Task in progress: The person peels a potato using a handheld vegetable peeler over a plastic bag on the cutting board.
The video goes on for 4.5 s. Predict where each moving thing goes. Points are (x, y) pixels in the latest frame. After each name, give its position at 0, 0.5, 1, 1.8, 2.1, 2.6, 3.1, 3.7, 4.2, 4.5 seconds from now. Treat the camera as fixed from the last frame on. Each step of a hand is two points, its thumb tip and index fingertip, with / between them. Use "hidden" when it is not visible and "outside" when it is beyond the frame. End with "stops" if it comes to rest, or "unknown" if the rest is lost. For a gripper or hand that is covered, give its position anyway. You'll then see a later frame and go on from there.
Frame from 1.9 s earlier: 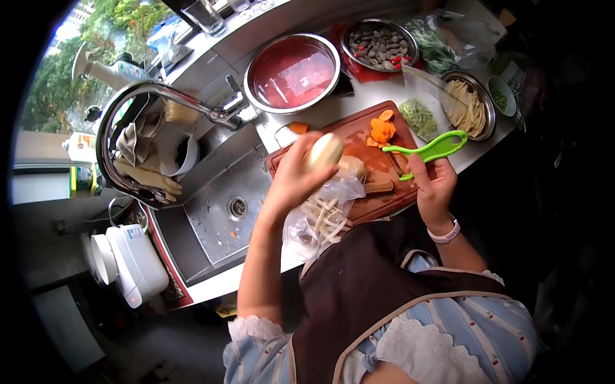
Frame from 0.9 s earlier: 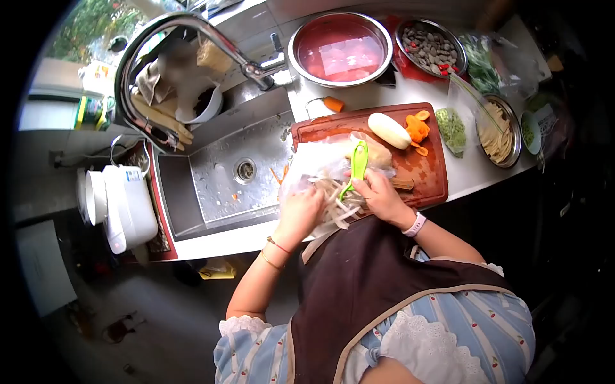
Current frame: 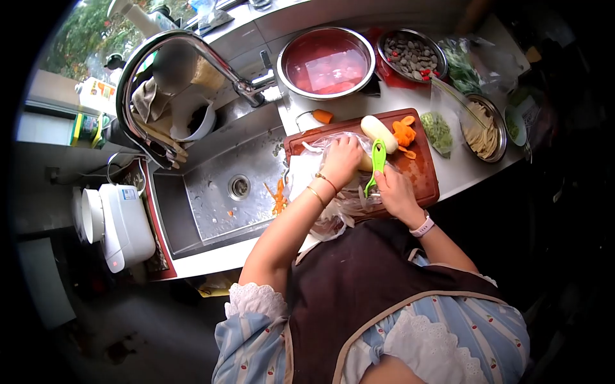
long potato: (359, 159) (334, 169) (301, 182) (307, 224) (309, 232) (316, 214) (335, 237) (295, 235) (300, 219) (292, 218)
green vegetable peeler: (377, 163) (379, 163) (380, 165) (374, 172) (389, 209) (370, 210) (363, 187) (346, 191) (341, 184) (346, 174)
clear plastic bag with peels: (336, 187) (339, 194) (305, 185) stops
left hand: (353, 160)/(354, 151) (336, 186)/(343, 156) (288, 184)/(309, 168) (283, 209)/(322, 202) (279, 225)/(317, 201) (329, 235)/(253, 194) (326, 249)/(314, 186) (277, 229)/(303, 208) (278, 209)/(305, 199) (268, 206)/(295, 197)
right hand: (377, 171)/(381, 178) (381, 170)/(383, 177) (366, 176)/(365, 176) (368, 182)/(359, 175) (354, 216)/(360, 200) (345, 193)/(351, 185) (338, 191)/(335, 178) (345, 188)/(336, 169) (332, 199)/(325, 188) (342, 191)/(337, 179)

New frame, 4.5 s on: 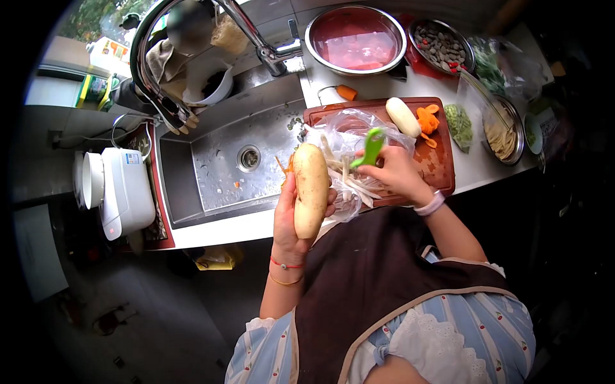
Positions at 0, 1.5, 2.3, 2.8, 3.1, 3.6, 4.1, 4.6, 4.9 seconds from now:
long potato: (310, 191) (327, 219) (328, 197) (324, 199) (327, 188) (329, 207) (327, 200) (326, 199) (329, 206)
green vegetable peeler: (370, 152) (351, 140) (355, 155) (360, 129) (356, 183) (361, 148) (374, 123) (345, 174) (349, 140)
left hand: (288, 175)/(319, 167) (313, 198)/(345, 196) (305, 177)/(335, 170) (307, 177)/(341, 169) (303, 166)/(339, 157) (307, 180)/(339, 174) (304, 175)/(342, 164) (306, 176)/(337, 166) (312, 184)/(343, 181)
right hand: (365, 169)/(360, 156) (347, 151)/(352, 145) (343, 170)/(339, 167) (355, 143)/(359, 137) (347, 205)/(339, 197) (349, 166)/(345, 161) (360, 139)/(362, 129) (339, 196)/(333, 187) (343, 153)/(341, 154)

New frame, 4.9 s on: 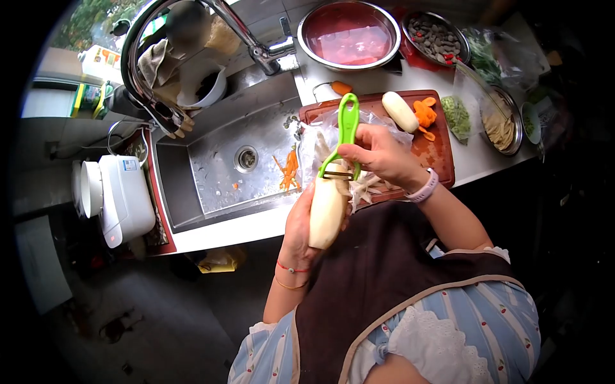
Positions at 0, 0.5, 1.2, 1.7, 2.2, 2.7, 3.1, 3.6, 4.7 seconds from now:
long potato: (329, 204) (325, 220) (325, 225) (307, 223) (305, 206) (328, 175) (328, 186) (326, 203) (330, 196)
green vegetable peeler: (346, 137) (355, 134) (375, 128) (145, 112) (237, 90) (348, 172) (353, 130) (349, 134) (348, 141)
left hand: (310, 183)/(342, 179) (307, 197)/(335, 186) (314, 204)/(334, 183) (288, 194)/(314, 184) (281, 175)/(316, 168) (311, 155)/(339, 146) (306, 162)/(334, 159) (307, 181)/(335, 178) (317, 174)/(340, 170)
right hand: (340, 150)/(339, 152) (349, 152)/(353, 146) (365, 141)/(364, 142) (202, 164)/(206, 146) (251, 135)/(250, 122) (343, 194)/(334, 185) (345, 142)/(341, 143) (341, 148)/(344, 144) (342, 148)/(341, 154)

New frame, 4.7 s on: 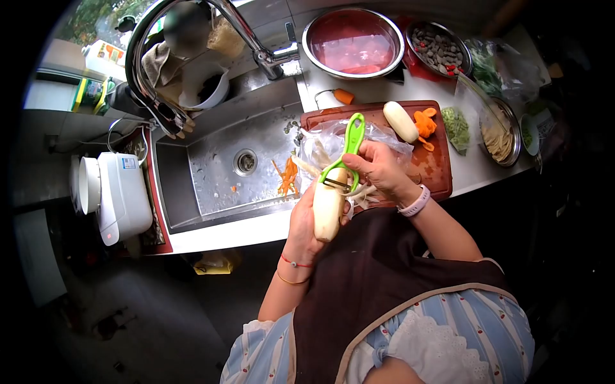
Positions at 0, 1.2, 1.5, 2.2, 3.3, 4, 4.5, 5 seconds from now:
long potato: (330, 204) (329, 193) (334, 191) (337, 205) (350, 213) (335, 189) (335, 211) (337, 193)
green vegetable peeler: (350, 151) (380, 152) (377, 165) (367, 144) (373, 132) (356, 182) (380, 133) (375, 177)
left hand: (318, 182)/(341, 178) (311, 167)/(339, 166) (315, 165)/(343, 164) (324, 177)/(351, 178) (336, 184)/(365, 190) (322, 164)/(345, 161) (322, 184)/(351, 186) (324, 172)/(350, 171)
right hand: (344, 158)/(342, 163) (376, 163)/(385, 160) (366, 182)/(362, 174) (357, 159)/(354, 157) (364, 148)/(364, 144) (351, 210)/(345, 199) (366, 151)/(370, 146) (362, 202)/(357, 191)

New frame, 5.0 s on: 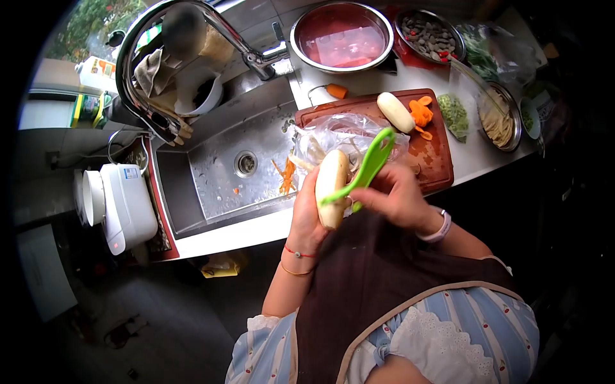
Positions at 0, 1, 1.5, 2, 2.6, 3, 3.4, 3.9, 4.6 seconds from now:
long potato: (332, 189) (324, 199) (326, 187) (330, 182) (327, 199) (322, 209) (323, 203) (331, 216) (323, 217)
green vegetable peeler: (366, 170) (359, 144) (377, 144) (347, 183) (347, 141) (357, 134) (376, 129) (369, 136) (375, 135)
left hand: (317, 169)/(343, 165) (308, 175)/(335, 172) (309, 164)/(338, 163) (312, 161)/(343, 157) (312, 175)/(340, 174) (306, 185)/(332, 187) (307, 182)/(335, 179) (320, 199)/(335, 180) (310, 198)/(331, 184)
right hand: (354, 197)/(349, 186) (364, 156)/(370, 149) (369, 158)/(375, 151) (338, 212)/(334, 199) (341, 153)/(340, 155) (349, 145)/(347, 149) (368, 149)/(375, 145) (358, 150)/(356, 150) (365, 142)/(366, 144)

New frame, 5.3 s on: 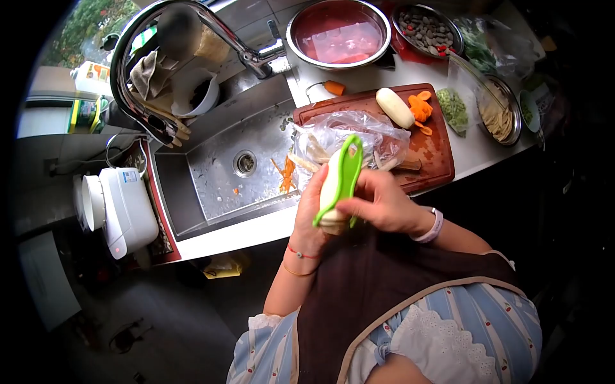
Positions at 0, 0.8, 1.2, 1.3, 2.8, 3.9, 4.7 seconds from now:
green vegetable peeler: (343, 180) (384, 129) (345, 176) (352, 161) (385, 123) (381, 135) (370, 126)
left hand: (319, 164)/(344, 159) (311, 172)/(338, 166) (317, 171)/(341, 167) (315, 176)/(341, 170) (303, 175)/(334, 171) (323, 172)/(326, 151) (334, 154)/(340, 145)
right hand: (341, 209)/(336, 197) (371, 147)/(373, 138) (341, 196)/(335, 186) (344, 180)/(339, 172) (372, 131)/(374, 131) (365, 152)/(363, 151) (360, 140)/(366, 138)

